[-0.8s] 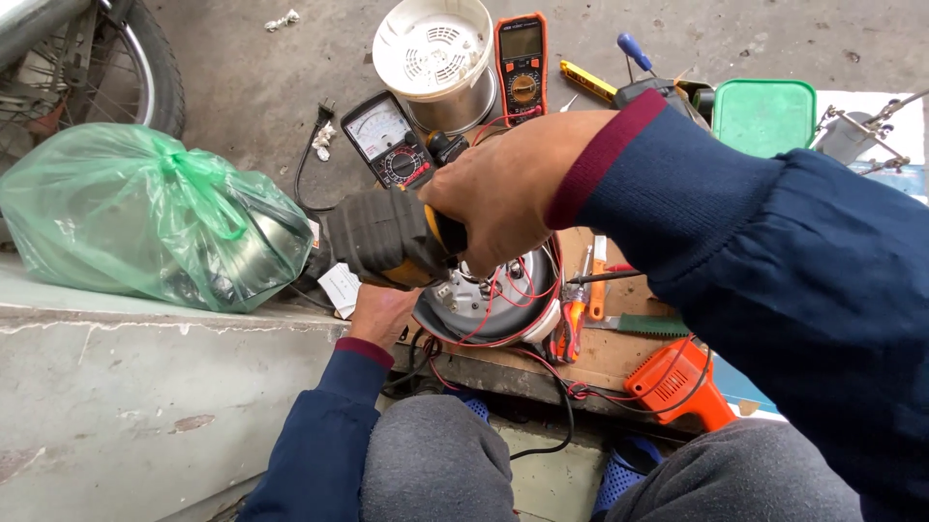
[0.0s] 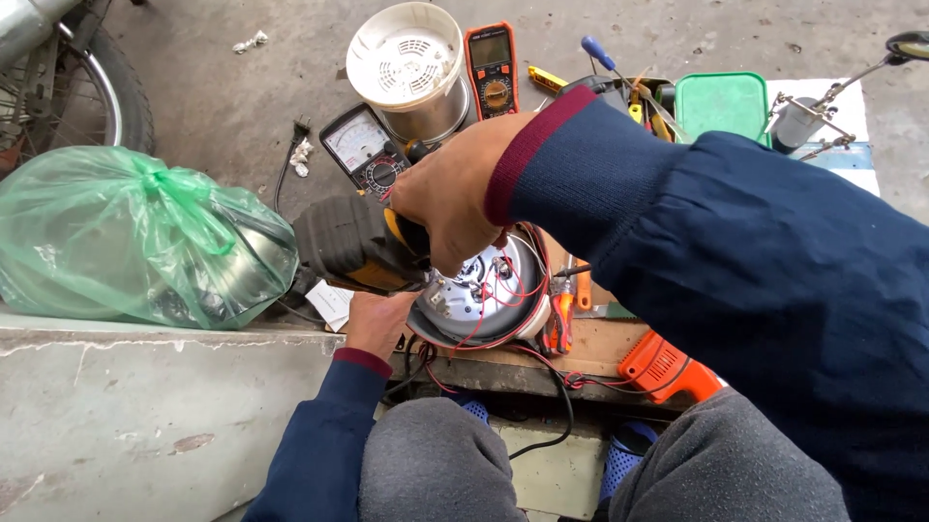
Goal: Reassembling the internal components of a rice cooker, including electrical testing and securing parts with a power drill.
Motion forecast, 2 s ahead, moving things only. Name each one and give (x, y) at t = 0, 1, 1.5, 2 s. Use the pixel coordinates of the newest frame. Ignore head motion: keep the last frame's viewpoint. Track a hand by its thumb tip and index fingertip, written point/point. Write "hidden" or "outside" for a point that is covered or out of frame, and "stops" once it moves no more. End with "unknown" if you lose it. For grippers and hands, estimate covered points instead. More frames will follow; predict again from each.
black and yellow cordless drill: (374, 242) (373, 252) (372, 253) (374, 264)
left hand: (434, 340)/(422, 345) (416, 294)/(405, 315) unknown
right hand: (462, 250)/(459, 252) (461, 274)/(443, 266) (458, 270)/(434, 262) (467, 259)/(424, 272)

